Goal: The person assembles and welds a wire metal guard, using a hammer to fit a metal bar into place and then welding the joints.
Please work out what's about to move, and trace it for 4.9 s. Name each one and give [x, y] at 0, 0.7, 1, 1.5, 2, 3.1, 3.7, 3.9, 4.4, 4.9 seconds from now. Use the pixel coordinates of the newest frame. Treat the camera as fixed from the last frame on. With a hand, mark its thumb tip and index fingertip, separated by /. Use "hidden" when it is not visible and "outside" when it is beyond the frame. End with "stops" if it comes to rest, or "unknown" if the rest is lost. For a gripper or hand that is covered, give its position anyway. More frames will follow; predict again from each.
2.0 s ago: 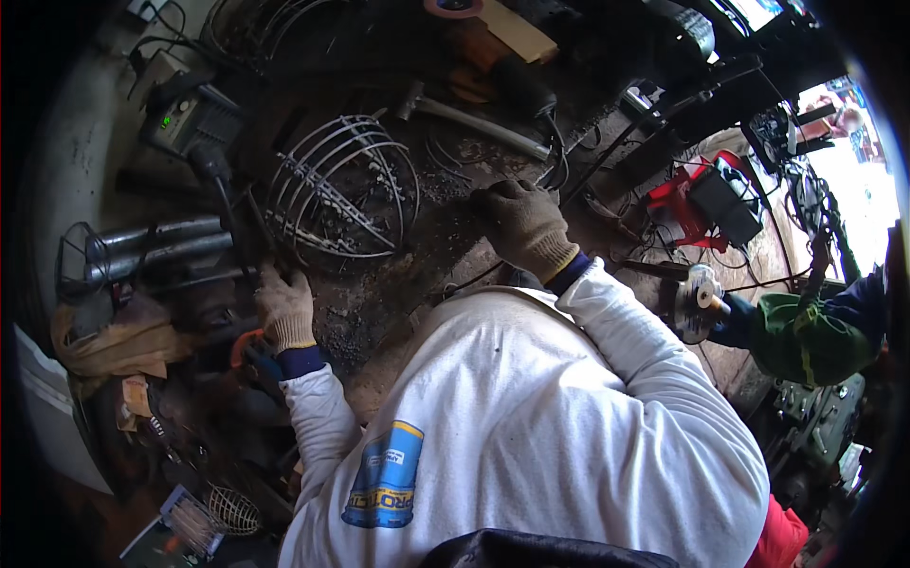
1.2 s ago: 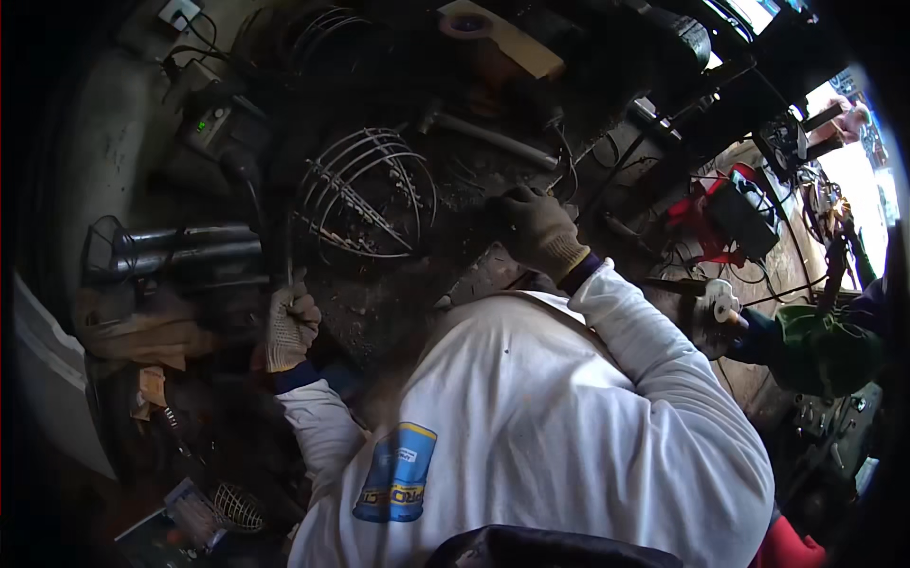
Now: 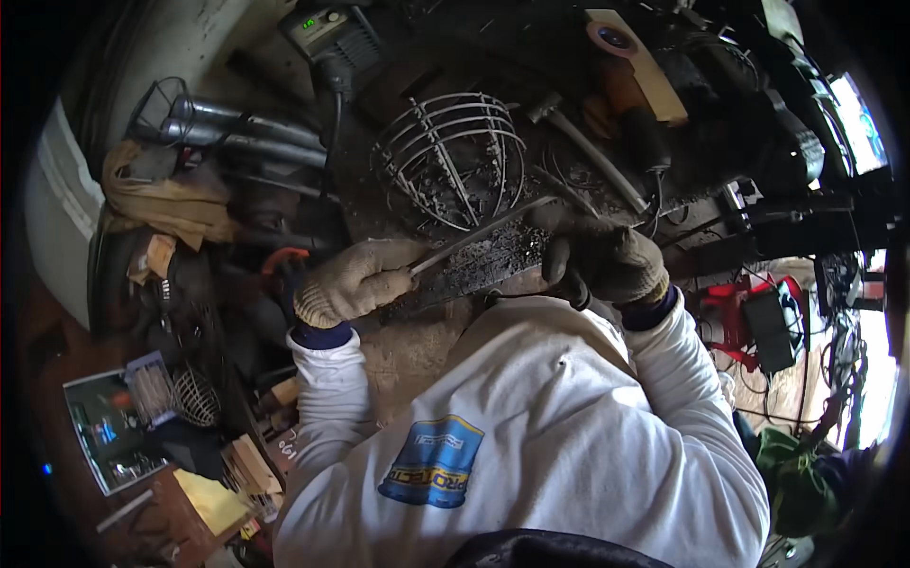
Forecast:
T-shaped steel chipping hammer: [452, 247] [486, 200] [464, 201] [481, 183] [485, 149] [494, 122] [479, 129] [487, 161] [484, 196] [457, 253]
left hand: [409, 286]/[425, 274] [504, 226]/[478, 208] [477, 246]/[450, 228] [474, 229]/[452, 207] [471, 207]/[468, 173] [478, 187]/[480, 152] [449, 200]/[449, 174] [453, 207]/[451, 188] [458, 238]/[451, 235] [448, 305]/[443, 332]
right hand: [641, 204]/[546, 216] [542, 272]/[522, 254] [569, 226]/[542, 188] [523, 151]/[524, 123] [513, 150]/[516, 129] [514, 148]/[515, 128] [512, 150]/[514, 132] [514, 147]/[514, 131] [515, 148]/[514, 129] [523, 148]/[522, 126]

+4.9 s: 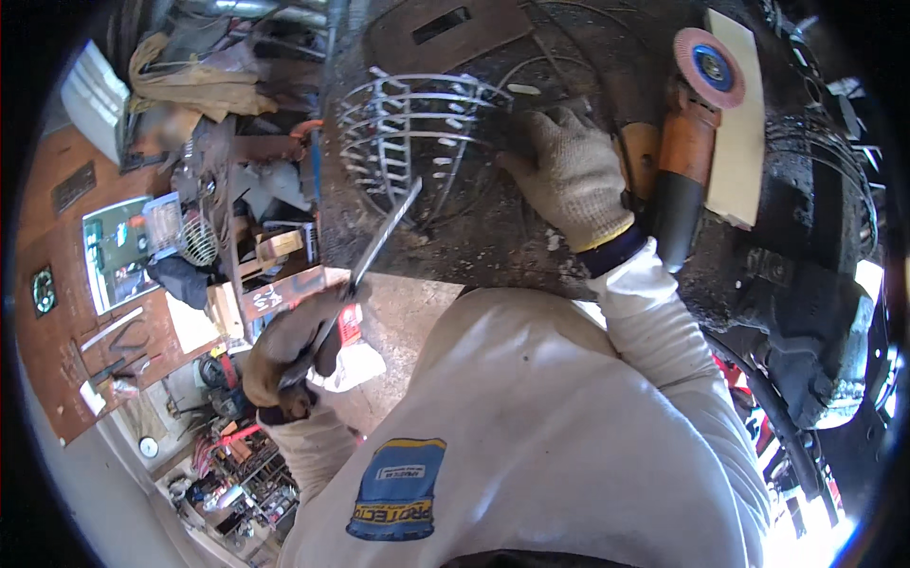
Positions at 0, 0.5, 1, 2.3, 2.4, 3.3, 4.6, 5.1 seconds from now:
T-shaped steel chipping hammer: [367, 258] [403, 296] [409, 303] [504, 239] stops
metal-handled hammer: [574, 108] [574, 108] [578, 152] [622, 145] [625, 147] [543, 203] [551, 181] [535, 214]
left hand: [337, 307]/[348, 310] [348, 344]/[370, 323] [373, 318]/[389, 298] [457, 195]/[432, 165] [466, 190]/[444, 162] [487, 274]/[494, 246] [347, 159]/[343, 148] [347, 159]/[344, 147]
right hand: [516, 153]/[530, 124] [555, 163]/[567, 128] [540, 180]/[563, 134] [592, 187]/[613, 144] [597, 192]/[617, 146] [540, 219]/[546, 181] [553, 206]/[555, 176] [542, 223]/[547, 193]

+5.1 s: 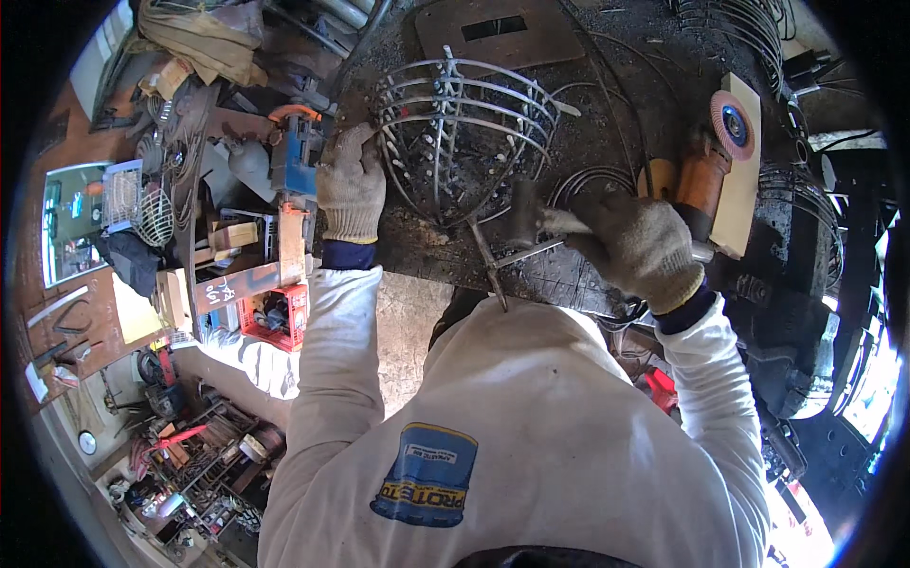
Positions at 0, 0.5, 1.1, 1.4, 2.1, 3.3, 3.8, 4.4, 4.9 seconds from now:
T-shaped steel chipping hammer: [537, 248] [537, 248] [537, 248] [537, 248] [557, 240] [488, 227] [460, 118] [459, 131] [539, 127]
metal-handled hammer: [586, 226] [596, 193] [592, 207] [593, 212] [651, 66] [646, 94] stops
left hand: [366, 141]/[367, 127] [364, 140]/[365, 125] [364, 139]/[367, 125] [364, 139]/[365, 126] [508, 269]/[481, 217] [413, 288]/[423, 258] [387, 116]/[377, 105] [396, 154]/[401, 133] [486, 148]/[480, 125]
right hand: [577, 236]/[582, 209] [578, 218]/[585, 198] [578, 221]/[588, 201] [579, 221]/[596, 206] [638, 63]/[640, 50] [530, 253]/[534, 219] [547, 256]/[553, 219] [561, 174]/[566, 153] [564, 172]/[567, 154]

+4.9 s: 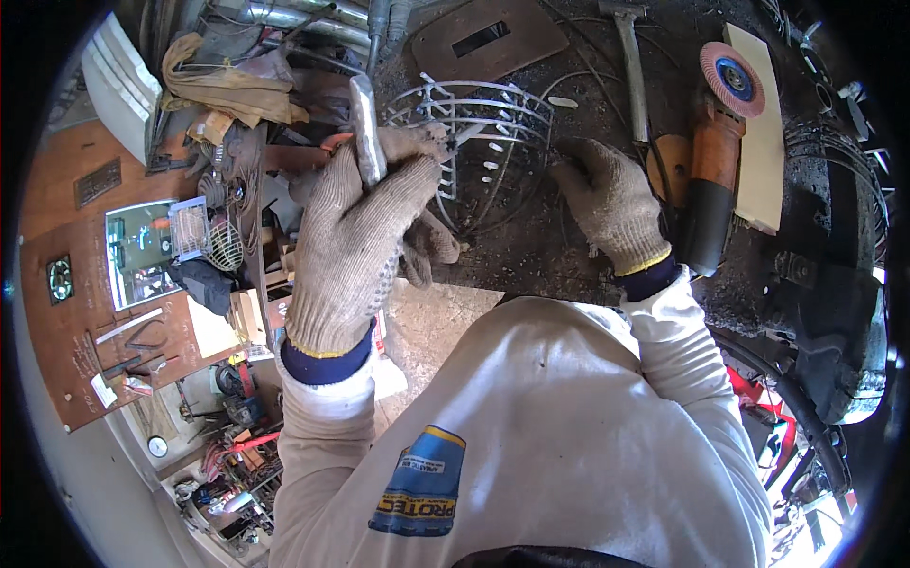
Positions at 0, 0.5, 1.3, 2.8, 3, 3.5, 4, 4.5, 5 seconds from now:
T-shaped steel chipping hammer: [449, 142] [465, 158] [457, 160] [463, 150] [467, 158] [460, 162] [458, 178] [422, 126] [396, 141]
left hand: [425, 169]/[427, 148] [449, 229]/[443, 209] [442, 266]/[441, 247] [460, 265]/[458, 235] [475, 267]/[470, 236] [450, 275]/[450, 252] [417, 289]/[420, 282] [355, 201]/[351, 189] [306, 211]/[296, 191]
right hand: [562, 167]/[567, 148] [558, 167]/[563, 153] [617, 106]/[627, 85] [547, 163]/[556, 153] stops

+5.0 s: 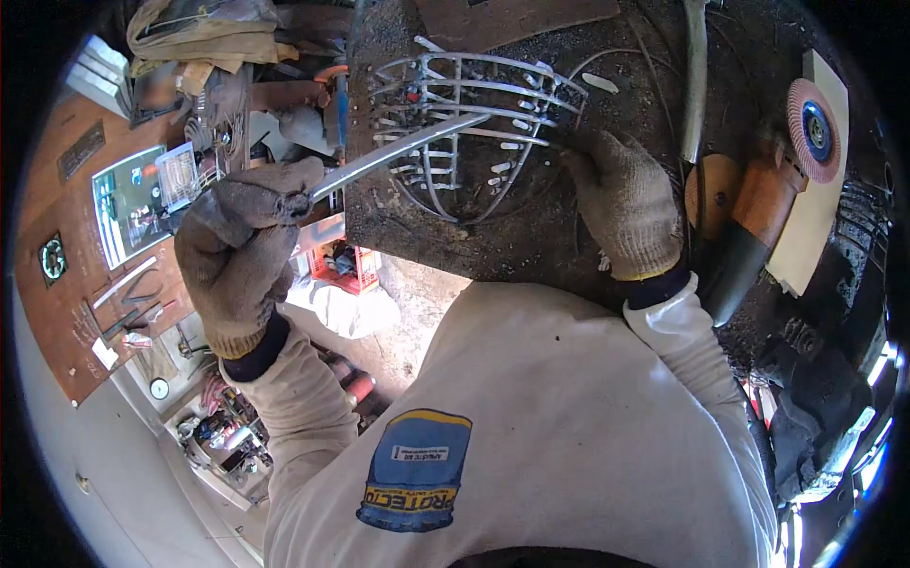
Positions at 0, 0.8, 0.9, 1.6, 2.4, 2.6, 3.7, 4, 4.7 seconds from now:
T-shaped steel chipping hammer: [373, 160] [411, 123] [411, 123] [410, 120] [404, 123] [403, 126] [410, 120] stops
left hand: [274, 230]/[259, 214] [304, 135]/[315, 106] [308, 133]/[321, 106] [317, 118]/[326, 99] [322, 123]/[329, 110] [316, 119]/[325, 112] [325, 114]/[332, 111] [327, 110]/[330, 110] [325, 118]/[339, 103]

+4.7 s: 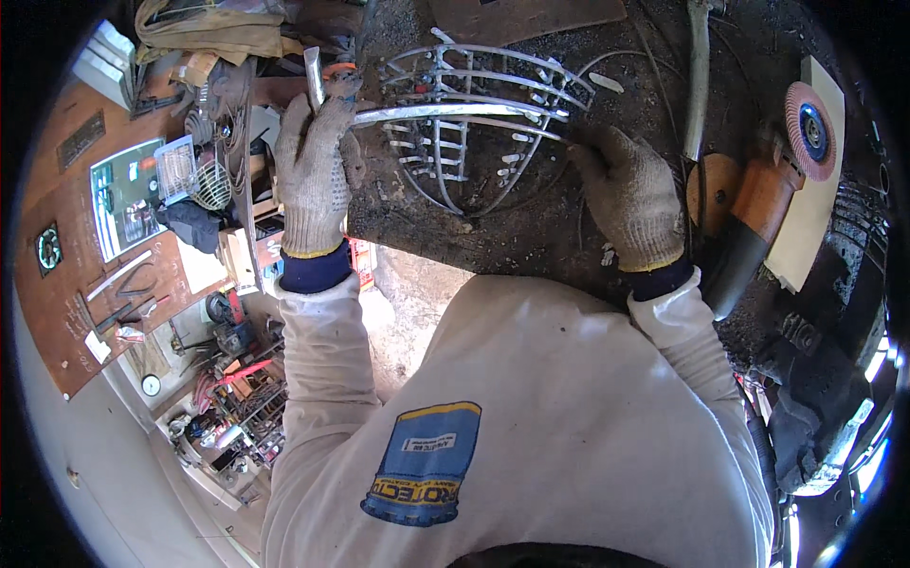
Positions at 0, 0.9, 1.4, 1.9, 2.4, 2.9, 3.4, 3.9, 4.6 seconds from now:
T-shaped steel chipping hammer: [421, 111] [358, 151] [410, 210] [428, 218] [435, 228] [398, 266] [419, 183] [439, 167] [466, 167]
left hand: [338, 104]/[351, 91] [221, 170]/[226, 145] [301, 266]/[302, 245] [351, 308]/[338, 265] [360, 329]/[356, 279] [266, 262]/[298, 196] [440, 223]/[420, 158] [446, 199]/[438, 150] [468, 182]/[454, 151]
right hand: [576, 149]/[585, 136] [601, 162]/[608, 151] [589, 181]/[596, 170] [581, 181]/[587, 172] [571, 181]/[579, 168] [516, 264]/[506, 222] [465, 293]/[459, 252] [508, 265]/[497, 227] [518, 241]/[506, 210]

